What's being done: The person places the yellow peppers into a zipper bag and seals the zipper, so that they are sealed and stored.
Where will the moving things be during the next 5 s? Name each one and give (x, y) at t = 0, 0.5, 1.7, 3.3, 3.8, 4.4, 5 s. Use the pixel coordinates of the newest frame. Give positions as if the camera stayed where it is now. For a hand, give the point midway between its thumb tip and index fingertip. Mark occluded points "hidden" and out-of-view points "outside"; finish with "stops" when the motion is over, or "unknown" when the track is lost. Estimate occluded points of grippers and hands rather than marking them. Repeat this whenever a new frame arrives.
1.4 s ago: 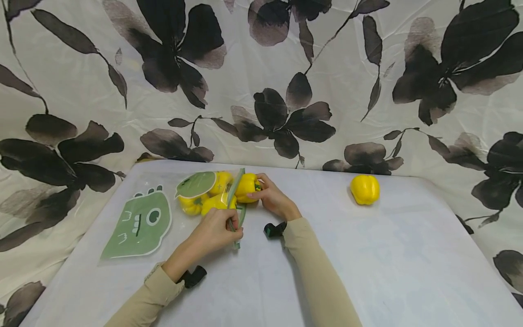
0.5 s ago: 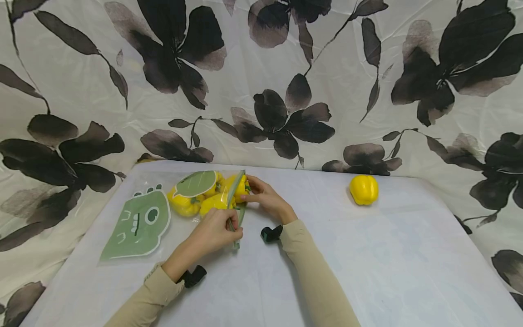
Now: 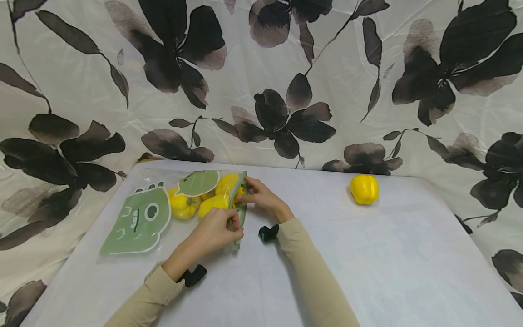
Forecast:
yellow bell pepper: (364, 190) (364, 190) (364, 190) (364, 193) (357, 189) (335, 168) (284, 170)
right hand: (230, 187) (230, 189) (254, 179) (352, 184) (352, 179) (330, 159) (283, 164)

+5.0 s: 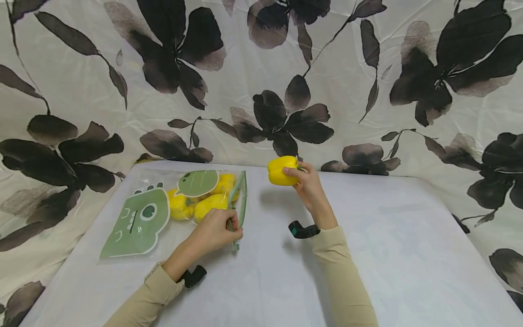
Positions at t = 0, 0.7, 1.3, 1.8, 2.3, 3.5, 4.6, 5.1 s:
yellow bell pepper: (283, 171) (247, 198) (242, 202) (238, 205) (235, 205) (230, 202) (221, 204) (223, 204)
right hand: (282, 164) (245, 192) (238, 196) stops

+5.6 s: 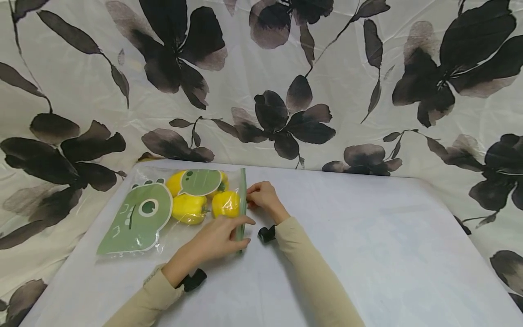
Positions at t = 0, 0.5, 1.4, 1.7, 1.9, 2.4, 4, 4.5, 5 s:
clear zipper bag with green cartoon print: (174, 210) (174, 210) (174, 209) (173, 209) (173, 209) (176, 209) (181, 209) (182, 209) (215, 208)
yellow bell pepper: (216, 182) (216, 182) (216, 182) (216, 182) (216, 182) (216, 182) (221, 182) (222, 182) (243, 182)
yellow bell pepper: (226, 204) (226, 204) (226, 204) (226, 204) (226, 204) (226, 204) (225, 204) (225, 203) (251, 200)
left hand: (243, 231) (221, 245) (227, 240) stops
right hand: (239, 195) (244, 230) (231, 242) (232, 227) (232, 215) (236, 181) (239, 198) (239, 198) (264, 196)

